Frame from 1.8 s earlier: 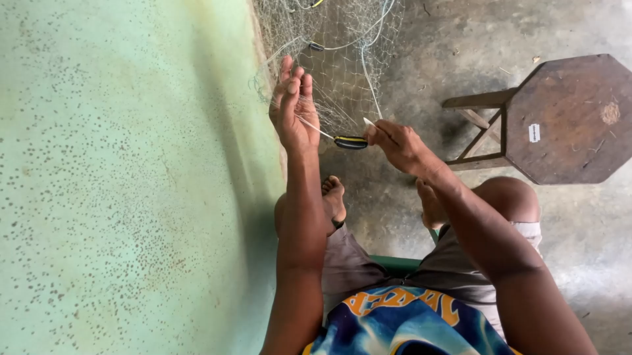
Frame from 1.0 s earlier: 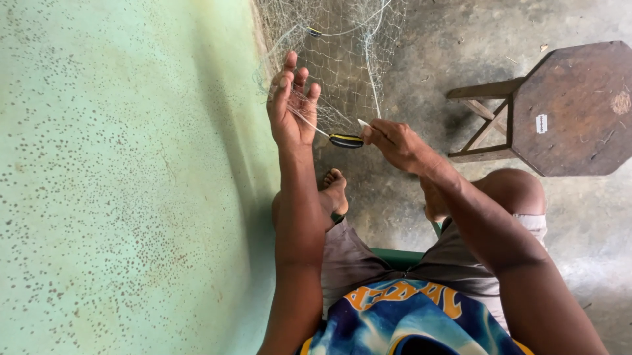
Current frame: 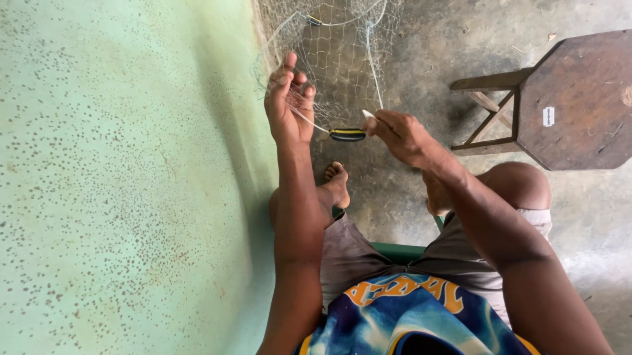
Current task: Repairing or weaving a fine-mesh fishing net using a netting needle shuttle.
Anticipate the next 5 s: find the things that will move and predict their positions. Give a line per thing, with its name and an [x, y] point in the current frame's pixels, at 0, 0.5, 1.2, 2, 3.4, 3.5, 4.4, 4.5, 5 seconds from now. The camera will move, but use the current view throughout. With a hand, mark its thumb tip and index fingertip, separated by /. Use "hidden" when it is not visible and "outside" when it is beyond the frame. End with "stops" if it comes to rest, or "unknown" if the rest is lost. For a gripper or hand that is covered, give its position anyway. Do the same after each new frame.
fine-mesh fishing net with rope and floats: [331, 54] [302, 43] [279, 51] [269, 50] [300, 49] [298, 50] [295, 49] stops
white netting needle shuttle: [377, 120] [394, 76] [321, 40] [306, 83] [309, 168] [310, 170] [338, 78] [336, 84] [269, 169]
left hand: [289, 79]/[288, 72] [298, 80]/[303, 76] [300, 75]/[304, 81] [302, 79]/[316, 68] [307, 77]/[307, 70] [305, 76]/[309, 80] [311, 77]/[320, 79] [310, 76]/[317, 78] [305, 79]/[318, 76]
right hand: [371, 123]/[368, 134] [401, 68]/[371, 67] [322, 23]/[337, 26] [299, 92]/[295, 68] [312, 169]/[297, 157] [315, 172]/[299, 158] [344, 89]/[339, 65] [342, 98]/[340, 80] [276, 172]/[262, 156]

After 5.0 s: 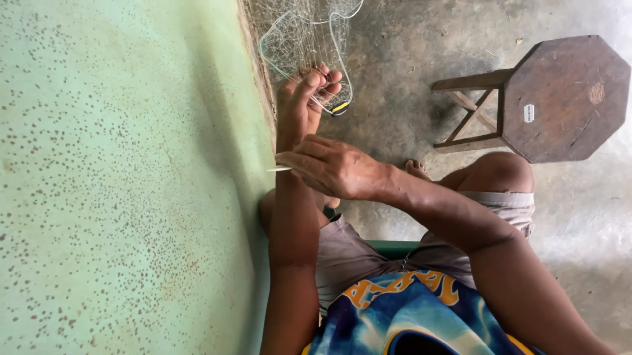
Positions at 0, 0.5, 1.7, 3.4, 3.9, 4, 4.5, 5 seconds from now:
white netting needle shuttle: [284, 169] [354, 78] [325, 70] hidden hidden hidden [413, 42] [418, 101]
left hand: [316, 75]/[327, 73] [317, 77]/[320, 67] [321, 79]/[327, 83] [317, 72]/[318, 74] [318, 72]/[319, 76] [318, 73]/[319, 74] [320, 77]/[320, 76] [331, 80]/[322, 74]
right hand: [290, 171]/[278, 155] [364, 83]/[355, 74] [328, 69]/[333, 62] unknown

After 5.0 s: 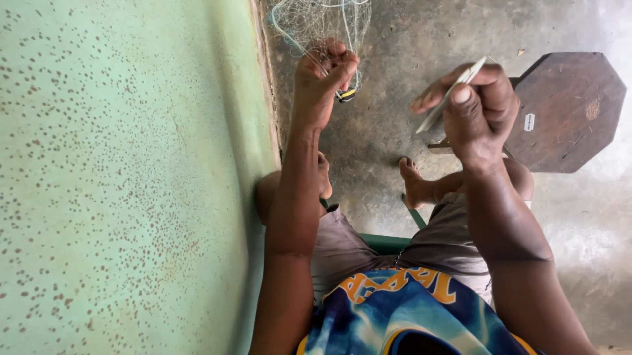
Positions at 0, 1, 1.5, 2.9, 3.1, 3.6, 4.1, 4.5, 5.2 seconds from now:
fine-mesh fishing net with rope and floats: [320, 27] [316, 32] [327, 49] [356, 102] [335, 20] [330, 24] [346, 7] [352, 7] [342, 11]
white netting needle shuttle: [451, 95] [438, 109] [392, 151] [251, 53] [248, 103] [383, 68] [389, 52] [388, 53] [386, 56]
left hand: [352, 64]/[344, 57] [338, 62]/[329, 67] [353, 97]/[344, 104] [355, 73]/[340, 79] [357, 79]/[345, 85] [358, 62]/[349, 70] [365, 56]/[355, 61] [368, 57]/[361, 62] [366, 59]/[363, 66]
right hand: [460, 93]/[454, 82] [444, 109]/[439, 103] [390, 160]/[381, 155] [265, 64]/[262, 59] [265, 98]/[281, 100] [386, 73]/[377, 57] [386, 55]/[393, 46] [383, 58]/[389, 50] [376, 60]/[385, 51]

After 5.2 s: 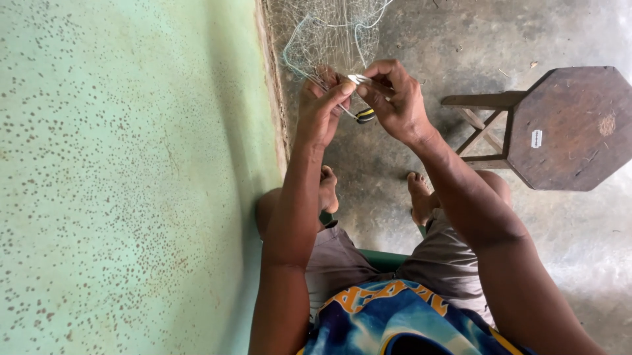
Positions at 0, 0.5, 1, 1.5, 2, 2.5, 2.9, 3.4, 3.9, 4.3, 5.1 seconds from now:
white netting needle shuttle: [368, 84] [367, 84] [361, 85] [345, 79] [422, 61] [396, 67] [370, 80] [367, 82] [352, 82] [388, 87] [387, 169]
left hand: [351, 86]/[347, 93] [352, 89]/[348, 94] [349, 90]/[344, 97] [354, 88]/[351, 90] [352, 84]/[339, 86] [348, 83]/[333, 86] [345, 87]/[334, 87] [349, 89]/[341, 94] [356, 93]/[351, 88] [352, 80]/[335, 86] [340, 82]/[335, 84]
right hand: [359, 88]/[368, 79] [359, 88]/[363, 80] [356, 89]/[358, 77] [346, 84]/[344, 65] [426, 67]/[426, 50] [403, 52]/[393, 56] [370, 82]/[371, 77] [366, 81]/[365, 77] [351, 89]/[356, 64] [392, 95]/[381, 86] [389, 171]/[372, 159]

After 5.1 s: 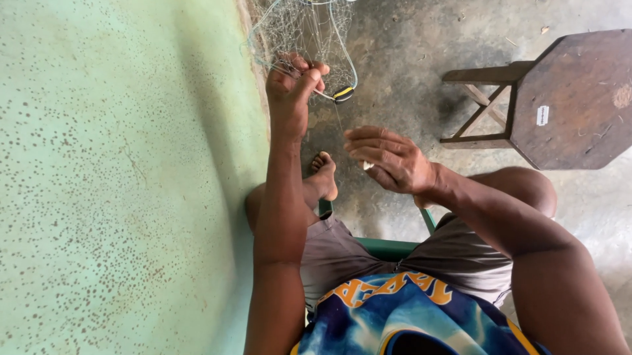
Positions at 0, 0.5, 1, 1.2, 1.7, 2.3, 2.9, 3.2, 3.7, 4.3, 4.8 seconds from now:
fine-mesh fishing net with rope and floats: [306, 35] [300, 39] [304, 34] [310, 17] outside [422, 2] [418, 17] [406, 7] outside outside outside
white netting needle shuttle: [368, 165] [353, 185] [356, 179] [431, 117] [471, 87] [405, 139] [419, 135] [415, 127] [407, 112] hidden hidden
small razor blade: [542, 115] [542, 115] [542, 115] [542, 115] [542, 115] [542, 115] [542, 115] [523, 117] [487, 40] [419, 33] [425, 56]
left hand: [317, 71]/[311, 74] [322, 67]/[326, 82] [322, 64]/[328, 77] [312, 53]/[315, 56] [337, 54]/[318, 57] [351, 77]/[329, 84] [347, 84]/[325, 93] [348, 71]/[330, 80] [371, 58]/[351, 64] [390, 45]/[377, 47] [403, 47]/[392, 53]
right hand: [369, 168]/[353, 155] [351, 187]/[340, 175] [355, 182]/[340, 176] [428, 112]/[408, 119] [487, 71]/[467, 69] [431, 103]/[429, 95] [510, 114]/[551, 103] [520, 116]/[519, 115] [487, 36]/[479, 45] [409, 37]/[409, 36] [417, 54]/[414, 42]

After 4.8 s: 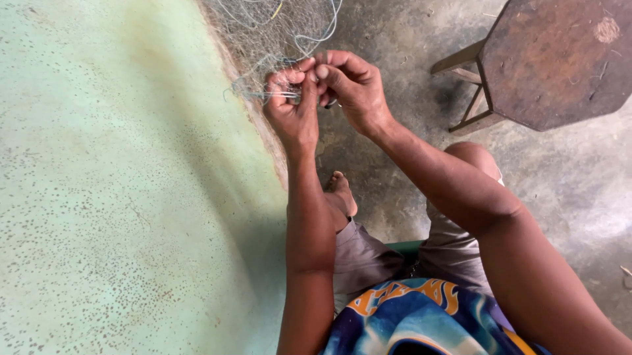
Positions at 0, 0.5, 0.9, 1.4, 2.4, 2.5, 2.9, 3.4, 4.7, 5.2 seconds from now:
fine-mesh fishing net with rope and floats: [275, 37] [275, 49] [266, 59] [263, 63] [261, 64] [261, 64] [258, 57] [260, 22] [298, 16] [298, 24]
white netting needle shuttle: hidden hidden hidden hidden hidden hidden [345, 104] [357, 101] [554, 64] [554, 64]
small razor blade: [318, 75] [321, 59] [317, 60] [316, 62] [316, 62] [316, 62] [315, 66] [317, 73] hidden [558, 54]
left hand: [309, 72]/[303, 80] [309, 77]/[302, 79] [308, 78]/[304, 80] [305, 78]/[301, 81] [304, 78]/[301, 83] [304, 79]/[300, 83] [304, 80]/[298, 82] [307, 81]/[301, 86] [258, 100]/[257, 101] [243, 106]/[241, 95]
right hand: [322, 73]/[318, 65] [323, 68]/[317, 63] [317, 65]/[318, 72] [316, 64]/[319, 75] [316, 63]/[318, 75] [315, 63]/[316, 76] [313, 67]/[313, 79] [321, 73]/[321, 80] [578, 43]/[579, 29] [588, 125]/[582, 125]

